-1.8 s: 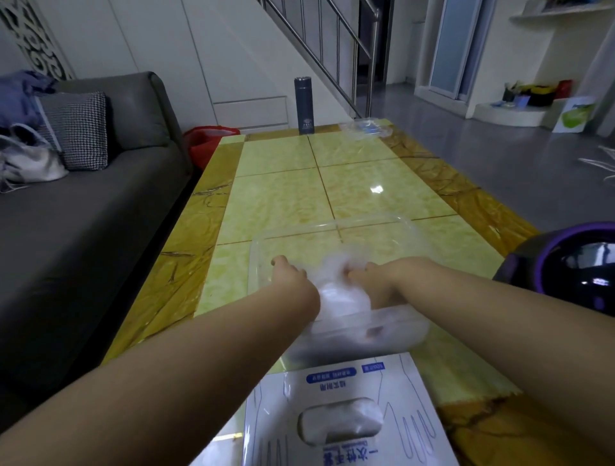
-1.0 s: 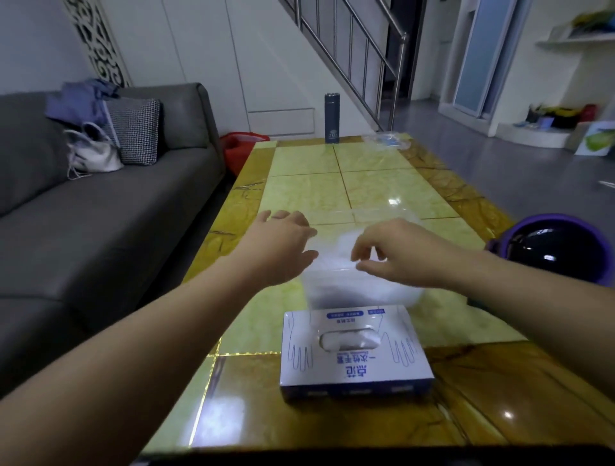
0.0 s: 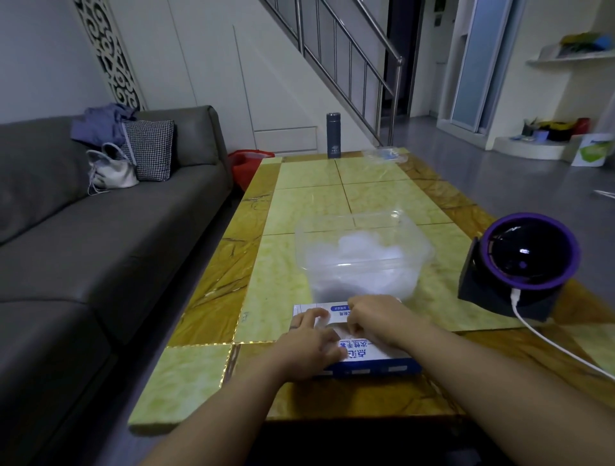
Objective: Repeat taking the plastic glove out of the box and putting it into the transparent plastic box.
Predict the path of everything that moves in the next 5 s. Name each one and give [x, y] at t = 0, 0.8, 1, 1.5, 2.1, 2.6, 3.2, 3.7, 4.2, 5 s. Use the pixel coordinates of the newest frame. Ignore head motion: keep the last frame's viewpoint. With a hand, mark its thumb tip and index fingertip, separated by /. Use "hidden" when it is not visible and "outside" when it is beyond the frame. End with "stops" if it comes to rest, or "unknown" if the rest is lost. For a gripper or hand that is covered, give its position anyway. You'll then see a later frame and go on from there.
clear plastic glove: hidden hidden hidden hidden [349, 299] [324, 252] [336, 234] [328, 222] [320, 217] [363, 246]
left hand: [344, 350]/[338, 337] [348, 349]/[331, 303] [347, 350]/[331, 303] [347, 349]/[326, 298] [348, 349]/[328, 299] [345, 251]/[349, 258] [342, 219]/[323, 215] [289, 201]/[296, 201] [279, 188]/[287, 188] [349, 262]/[352, 245]
right hand: [356, 325]/[355, 324] [357, 326]/[355, 326] [352, 311]/[350, 315] [344, 323]/[346, 329] [346, 252]/[350, 259] [354, 243]/[347, 243] [371, 243]/[368, 246] [375, 199]/[384, 182] [338, 226]/[334, 185] [391, 254]/[368, 223]

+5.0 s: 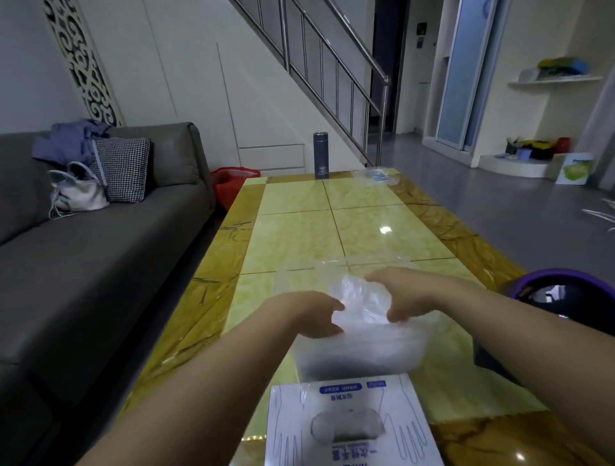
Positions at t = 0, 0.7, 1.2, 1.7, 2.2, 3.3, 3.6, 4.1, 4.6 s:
clear plastic glove: [359, 302] [352, 320] [337, 312] hidden hidden hidden hidden hidden hidden
left hand: [343, 325]/[346, 298] [329, 339]/[329, 306] [308, 293]/[305, 274] [296, 353]/[308, 340] [368, 313]/[358, 272] [340, 329]/[333, 326] [330, 329]/[323, 326] [325, 326]/[319, 310] [342, 317]/[329, 322]
right hand: [394, 314]/[364, 271] [380, 356]/[354, 301] [374, 340]/[358, 298] [358, 317]/[353, 309] [362, 282]/[349, 259] [375, 348]/[355, 316] [378, 325]/[361, 298] [379, 336]/[349, 301] [379, 306]/[364, 288]

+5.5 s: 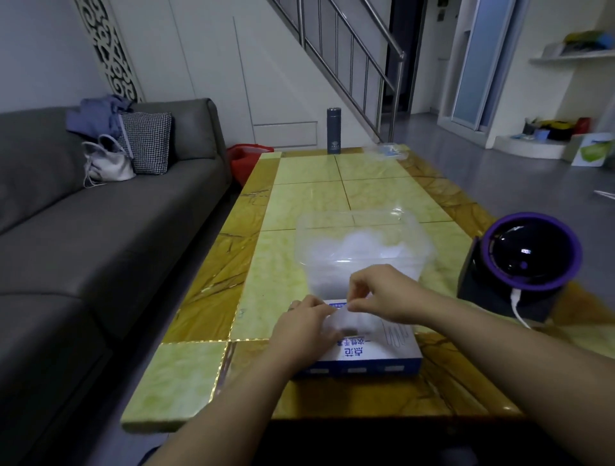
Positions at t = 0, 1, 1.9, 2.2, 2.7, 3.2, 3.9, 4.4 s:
clear plastic glove: [346, 320] [326, 270] [338, 231] [365, 241] [365, 255] [356, 266] hidden hidden
left hand: [349, 325]/[338, 309] [322, 239]/[324, 248] [287, 185]/[267, 165] [348, 247]/[361, 222] [345, 270]/[347, 252] [339, 264]/[333, 260] [313, 246]/[320, 247] [339, 345]/[335, 339]
right hand: [344, 306]/[349, 305] [354, 228]/[344, 210] [377, 235]/[367, 189] [385, 249]/[380, 216] [390, 247]/[384, 229] [379, 283]/[361, 251] [351, 246]/[344, 244] [350, 330]/[340, 327]

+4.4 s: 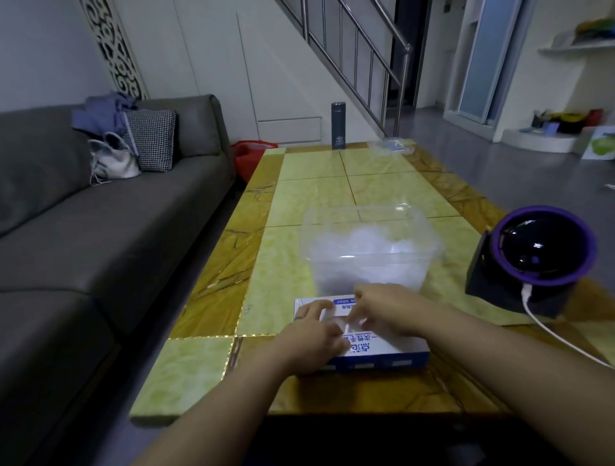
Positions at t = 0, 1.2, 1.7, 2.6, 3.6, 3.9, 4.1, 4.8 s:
clear plastic glove: hidden [353, 277] [345, 243] [373, 234] [360, 257] hidden hidden hidden
left hand: [346, 340]/[341, 335] [357, 253]/[351, 256] [343, 228]/[352, 209] [357, 253]/[356, 243] [333, 258]/[325, 246] [341, 247]/[328, 231] [328, 238]/[336, 226] [344, 339]/[340, 326]
right hand: [357, 325]/[346, 323] [372, 213]/[369, 214] [387, 202]/[385, 187] [401, 247]/[388, 217] [381, 282]/[374, 251] [378, 243]/[371, 227] [362, 268]/[354, 268] [354, 326]/[357, 324]

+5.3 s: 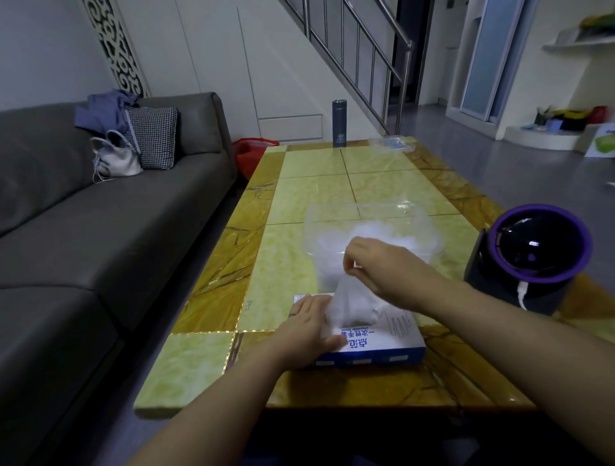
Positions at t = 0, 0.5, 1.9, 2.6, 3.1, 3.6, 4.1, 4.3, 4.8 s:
clear plastic glove: [352, 303] [350, 270] [368, 230] [365, 254] [363, 249] hidden hidden hidden hidden
left hand: [346, 336]/[333, 294] [346, 261]/[354, 270] [358, 226]/[362, 212] [349, 261]/[351, 247] [356, 241]/[352, 226] [345, 332]/[343, 320] [344, 326]/[342, 317] [344, 328]/[339, 301] [349, 324]/[338, 305]
right hand: [346, 265]/[345, 267] [369, 206]/[369, 207] [392, 233]/[391, 208] [381, 276]/[363, 237] [378, 268]/[369, 242] [373, 320]/[357, 327] [345, 324]/[344, 322] [348, 321]/[347, 320] [362, 236]/[362, 239]

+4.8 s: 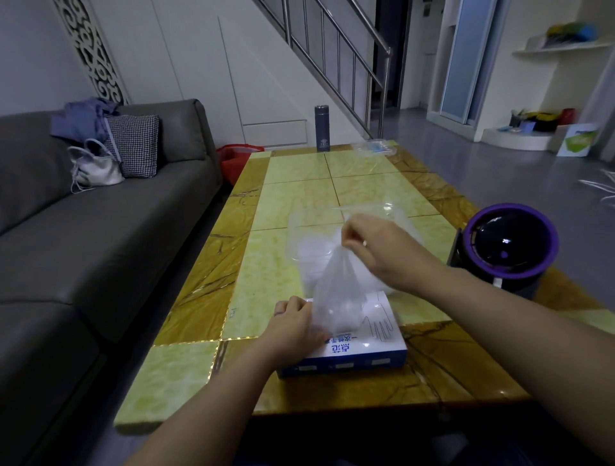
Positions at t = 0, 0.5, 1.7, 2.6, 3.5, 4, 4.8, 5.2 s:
clear plastic glove: [338, 290] [327, 274] [343, 236] [349, 259] hidden hidden hidden hidden
clear plastic glove: hidden hidden hidden hidden hidden [327, 300] [348, 273] [338, 270]
left hand: [333, 327]/[322, 309] [317, 247]/[321, 253] [330, 192]/[338, 172] [331, 265]/[327, 250] [327, 333]/[327, 325] [327, 333]/[317, 291] [327, 247]/[338, 229] [334, 229]/[342, 228]
right hand: [342, 239]/[342, 242] [345, 248]/[345, 249] [371, 233]/[362, 200] [365, 278]/[350, 247] [338, 318]/[339, 307] [332, 255]/[333, 262] [355, 187]/[348, 180] [348, 199]/[334, 185]

